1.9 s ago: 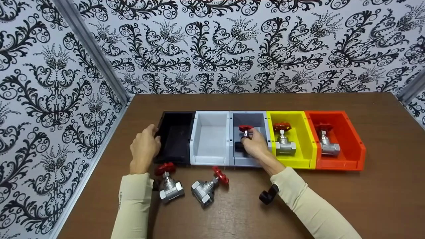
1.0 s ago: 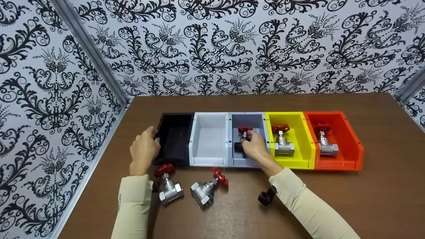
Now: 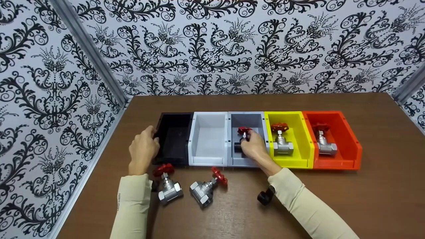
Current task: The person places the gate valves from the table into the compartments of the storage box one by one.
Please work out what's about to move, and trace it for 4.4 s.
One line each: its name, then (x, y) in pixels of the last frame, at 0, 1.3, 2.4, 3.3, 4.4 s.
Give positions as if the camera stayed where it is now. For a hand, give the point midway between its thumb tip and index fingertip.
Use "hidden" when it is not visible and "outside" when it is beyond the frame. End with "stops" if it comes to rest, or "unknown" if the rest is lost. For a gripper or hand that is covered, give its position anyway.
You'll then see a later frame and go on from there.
right hand: (245, 137) (244, 138) (242, 137) (241, 140) (282, 135)

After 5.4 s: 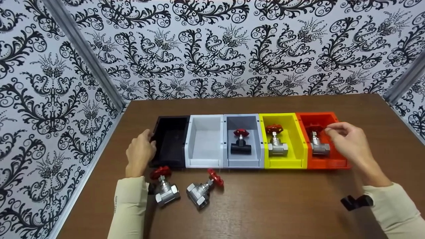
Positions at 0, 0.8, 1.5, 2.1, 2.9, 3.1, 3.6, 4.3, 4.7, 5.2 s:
left hand: (154, 140) (155, 140) (154, 140) (155, 140) (154, 140) (154, 140) (156, 140) (154, 145) (154, 147) (157, 149)
right hand: (327, 130) (344, 131) (344, 136) stops

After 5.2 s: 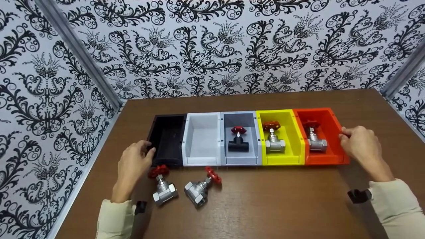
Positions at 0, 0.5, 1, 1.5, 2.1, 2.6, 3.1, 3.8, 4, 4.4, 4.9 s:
left hand: (154, 148) (161, 153) (172, 159) (180, 165) (192, 168) (198, 170) (204, 174) (208, 180) (209, 182) (211, 185) (213, 183)

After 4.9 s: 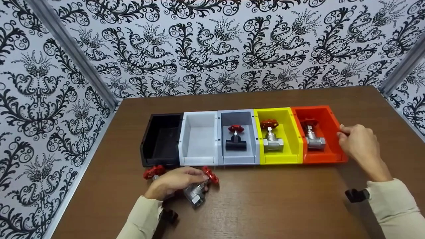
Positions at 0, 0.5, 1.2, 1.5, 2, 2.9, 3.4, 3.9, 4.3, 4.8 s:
silver valve with red handwheel: (199, 187) (198, 187) (197, 185) (198, 183) (199, 184) (198, 182) (196, 178) (197, 171) (197, 167) (196, 161)
left hand: (211, 183) (208, 183) (205, 189) (207, 184) (208, 185) (206, 182) (204, 177) (204, 168) (204, 165) (203, 157)

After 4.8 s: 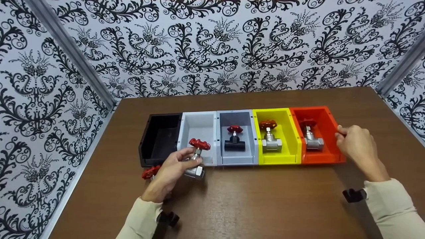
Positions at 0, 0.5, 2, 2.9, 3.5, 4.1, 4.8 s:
silver valve with red handwheel: (195, 161) (195, 153) (197, 143) (199, 139) stops
left hand: (202, 157) (202, 149) (202, 138) (204, 134) stops

